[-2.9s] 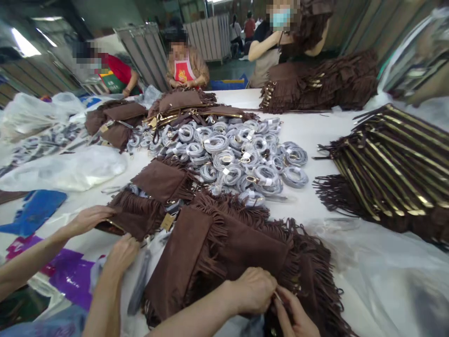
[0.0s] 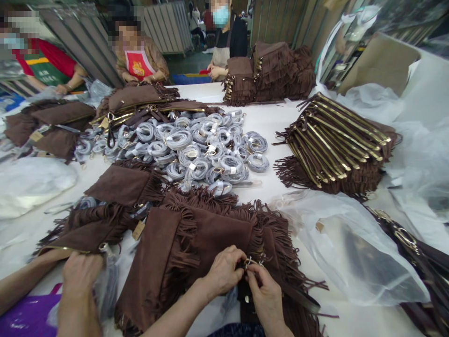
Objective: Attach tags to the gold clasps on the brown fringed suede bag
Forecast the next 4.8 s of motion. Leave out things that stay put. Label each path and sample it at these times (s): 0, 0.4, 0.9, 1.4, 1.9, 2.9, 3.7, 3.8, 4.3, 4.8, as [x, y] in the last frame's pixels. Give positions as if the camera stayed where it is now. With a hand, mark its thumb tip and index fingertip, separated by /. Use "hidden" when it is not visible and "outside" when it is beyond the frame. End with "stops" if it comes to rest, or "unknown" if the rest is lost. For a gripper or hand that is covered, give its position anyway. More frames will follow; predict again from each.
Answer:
dark brown wrist strap with gold clasp: [282, 283] [284, 284] [284, 284] [285, 285] [283, 282] [281, 270] stops
right hand: [250, 271]/[245, 270] [250, 273]/[250, 270] [250, 277]/[249, 271] [250, 274]/[250, 270] [248, 270]/[250, 265] [248, 266]/[243, 257] [251, 274]/[246, 258] [250, 275]/[246, 260] stops

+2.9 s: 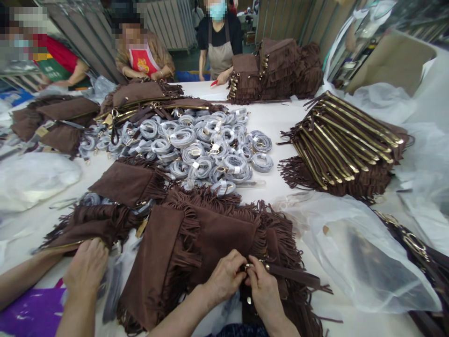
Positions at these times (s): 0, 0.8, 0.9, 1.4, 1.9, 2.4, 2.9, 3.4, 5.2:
dark brown wrist strap with gold clasp: [284, 272] [283, 272] [283, 273] [283, 273] [282, 272] [282, 272] [283, 273] [283, 274] [279, 284]
left hand: [239, 274]/[247, 271] [240, 269]/[246, 270] [239, 269]/[245, 270] [240, 270]/[245, 272] [236, 274]/[244, 270] [237, 270]/[243, 271] [237, 270]/[243, 271] [241, 280]/[250, 265] [239, 259]/[244, 259]
right hand: [251, 267]/[245, 258] [254, 275]/[248, 258] [253, 276]/[248, 260] [249, 269]/[250, 262] [247, 268]/[248, 263] [247, 268]/[247, 263] [247, 268]/[248, 262] [255, 281]/[257, 276] [255, 290]/[251, 294]

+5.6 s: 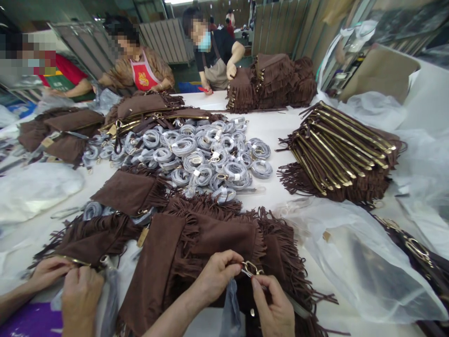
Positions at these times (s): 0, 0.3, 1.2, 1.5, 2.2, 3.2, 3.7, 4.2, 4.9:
dark brown wrist strap with gold clasp: [284, 294] [285, 294] [283, 295] [286, 297] [287, 299] [287, 309] stops
kraft paper tag with white string: [250, 275] [255, 277] hidden hidden hidden [234, 278] [238, 275] [243, 299] [247, 331]
left hand: [242, 268]/[245, 266] [241, 269]/[243, 263] [240, 279]/[244, 266] [239, 287]/[246, 265] [239, 275]/[244, 279] [233, 279]/[231, 283] [236, 270]/[233, 275] [240, 309]/[231, 294] [231, 325]/[227, 323]
right hand: [254, 281]/[251, 285] [257, 280]/[254, 292] [250, 278]/[247, 286] [249, 279]/[245, 280] [250, 284]/[246, 282] [245, 287]/[235, 290] [250, 290]/[244, 286] [258, 315]/[256, 314] [253, 308]/[258, 320]

